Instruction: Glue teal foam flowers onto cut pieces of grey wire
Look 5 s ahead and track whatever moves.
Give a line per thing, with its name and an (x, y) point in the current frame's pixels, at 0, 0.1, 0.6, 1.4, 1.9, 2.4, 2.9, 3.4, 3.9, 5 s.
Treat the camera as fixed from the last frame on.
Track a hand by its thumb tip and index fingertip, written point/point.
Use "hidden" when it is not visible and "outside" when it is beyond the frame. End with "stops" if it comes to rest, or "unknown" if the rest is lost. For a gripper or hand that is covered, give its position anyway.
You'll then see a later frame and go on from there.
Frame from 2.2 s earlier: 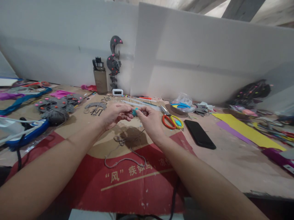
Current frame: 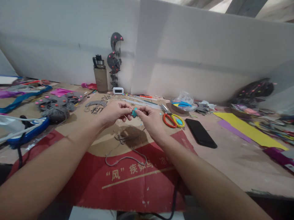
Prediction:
right hand: (136, 110)/(136, 113) (136, 110)/(136, 114) (140, 107)/(140, 111) (137, 109)/(139, 107) (139, 109)/(139, 111) (138, 110)/(138, 111) (138, 110)/(137, 112) (138, 111)/(137, 113) (137, 115)/(137, 115) (139, 117)/(139, 119)

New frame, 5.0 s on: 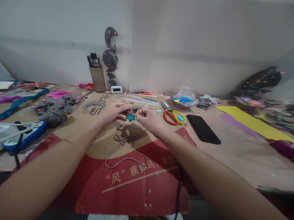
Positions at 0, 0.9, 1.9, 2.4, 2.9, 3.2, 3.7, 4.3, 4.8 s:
teal foam flower: (130, 117) (132, 116) (132, 117) (133, 117) (135, 117) (133, 118) (130, 113) (84, 81) (114, 94)
left hand: (132, 107)/(131, 112) (133, 110)/(132, 116) (132, 115)/(131, 117) (133, 116)/(132, 118) (135, 118)/(136, 118) (135, 117)/(134, 119) (130, 111)/(130, 112) (83, 79)/(82, 81) (113, 91)/(111, 92)
right hand: (137, 117)/(137, 118) (137, 117)/(138, 118) (135, 113)/(135, 114) (136, 113)/(136, 116) (137, 114)/(137, 116) (135, 114)/(135, 115) (134, 115)/(135, 118) (133, 115)/(128, 119) (148, 114)/(151, 115)

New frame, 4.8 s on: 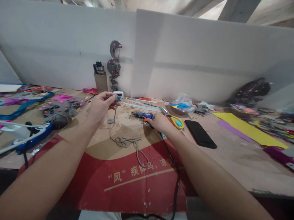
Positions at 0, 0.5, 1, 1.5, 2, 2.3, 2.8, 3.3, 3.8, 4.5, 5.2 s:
teal foam flower: (118, 98) (121, 101) (121, 100) (121, 100) (122, 101) (122, 101) (122, 101) (122, 101) (122, 100) (122, 100) (124, 103)
blue hot glue gun: (145, 116) (148, 108) (144, 101) (143, 102) (142, 102) (142, 102) (142, 102) (143, 102) (143, 102) (142, 102) (148, 105)
left hand: (118, 96)/(115, 97) (121, 98)/(120, 100) (120, 98)/(119, 99) (121, 99)/(120, 100) (122, 99)/(121, 100) (122, 99)/(121, 100) (122, 99)/(121, 100) (122, 99)/(121, 100) (122, 99)/(121, 100) (121, 99)/(120, 99) (123, 102)/(123, 102)
right hand: (148, 118)/(151, 120) (149, 116)/(149, 114) (143, 113)/(141, 105) (142, 113)/(140, 105) (141, 113)/(140, 104) (141, 114)/(139, 104) (141, 114)/(140, 104) (141, 113)/(140, 104) (141, 114)/(139, 105) (141, 114)/(140, 106) (144, 112)/(145, 109)

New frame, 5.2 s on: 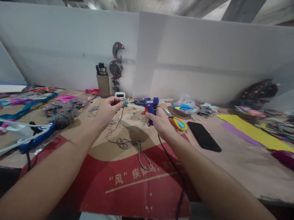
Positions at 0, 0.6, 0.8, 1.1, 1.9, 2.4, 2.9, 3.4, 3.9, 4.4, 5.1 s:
teal foam flower: (125, 104) (135, 110) (135, 111) (137, 114) (138, 115) (138, 115) (136, 113) stops
length of grey yarn: (126, 144) (131, 144) (131, 143) (132, 145) (132, 146) (132, 147) (132, 147) (132, 146) (132, 145) stops
blue hot glue gun: (150, 106) hidden hidden hidden hidden hidden hidden hidden hidden hidden (147, 114)
left hand: (125, 103)/(125, 103) (132, 111)/(133, 109) (133, 112)/(134, 109) (136, 112)/(136, 111) (136, 113)/(137, 112) (137, 113)/(139, 113) (136, 112)/(135, 113) stops
right hand: (146, 114)/(147, 110) (141, 110)/(144, 110) (135, 114)/(141, 110) (140, 112)/(140, 113) (141, 113)/(141, 112) (139, 112)/(138, 113) (138, 112)/(138, 115) stops

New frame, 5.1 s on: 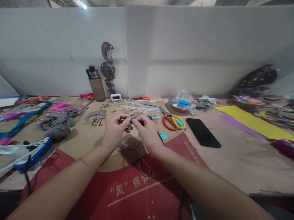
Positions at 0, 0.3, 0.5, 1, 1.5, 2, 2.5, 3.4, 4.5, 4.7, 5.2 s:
teal foam flower: (131, 121) (131, 121) (132, 122) (133, 124) (134, 127) (131, 123) (123, 117) (139, 113) (124, 102) stops
blue hot glue gun: (148, 118) (148, 118) (148, 118) (148, 118) (148, 118) (148, 118) (148, 118) hidden (145, 121) (145, 120) (151, 101)
left hand: (132, 118)/(130, 119) (132, 119)/(131, 120) (132, 120)/(131, 121) (133, 122)/(132, 123) (134, 123)/(134, 124) (130, 120)/(129, 122) (123, 114)/(122, 116) (137, 110)/(137, 113) (123, 102)/(120, 102) stops
right hand: (133, 120)/(135, 125) (133, 120)/(135, 126) (133, 121)/(136, 126) (134, 122)/(136, 123) (135, 123)/(138, 126) (134, 122)/(135, 125) (133, 124)/(132, 127) (139, 117)/(140, 119) (148, 117)/(153, 121) (145, 124)/(149, 124) (149, 113)/(149, 108)

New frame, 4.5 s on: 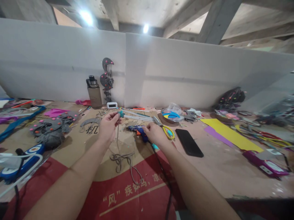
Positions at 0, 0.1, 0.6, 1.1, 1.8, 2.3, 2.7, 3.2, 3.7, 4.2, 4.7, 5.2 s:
blue hot glue gun: (139, 131) (139, 130) (146, 114) (143, 116) (138, 119) stops
right hand: (143, 127)/(146, 131) (140, 134)/(143, 133) (144, 124)/(144, 119) unknown

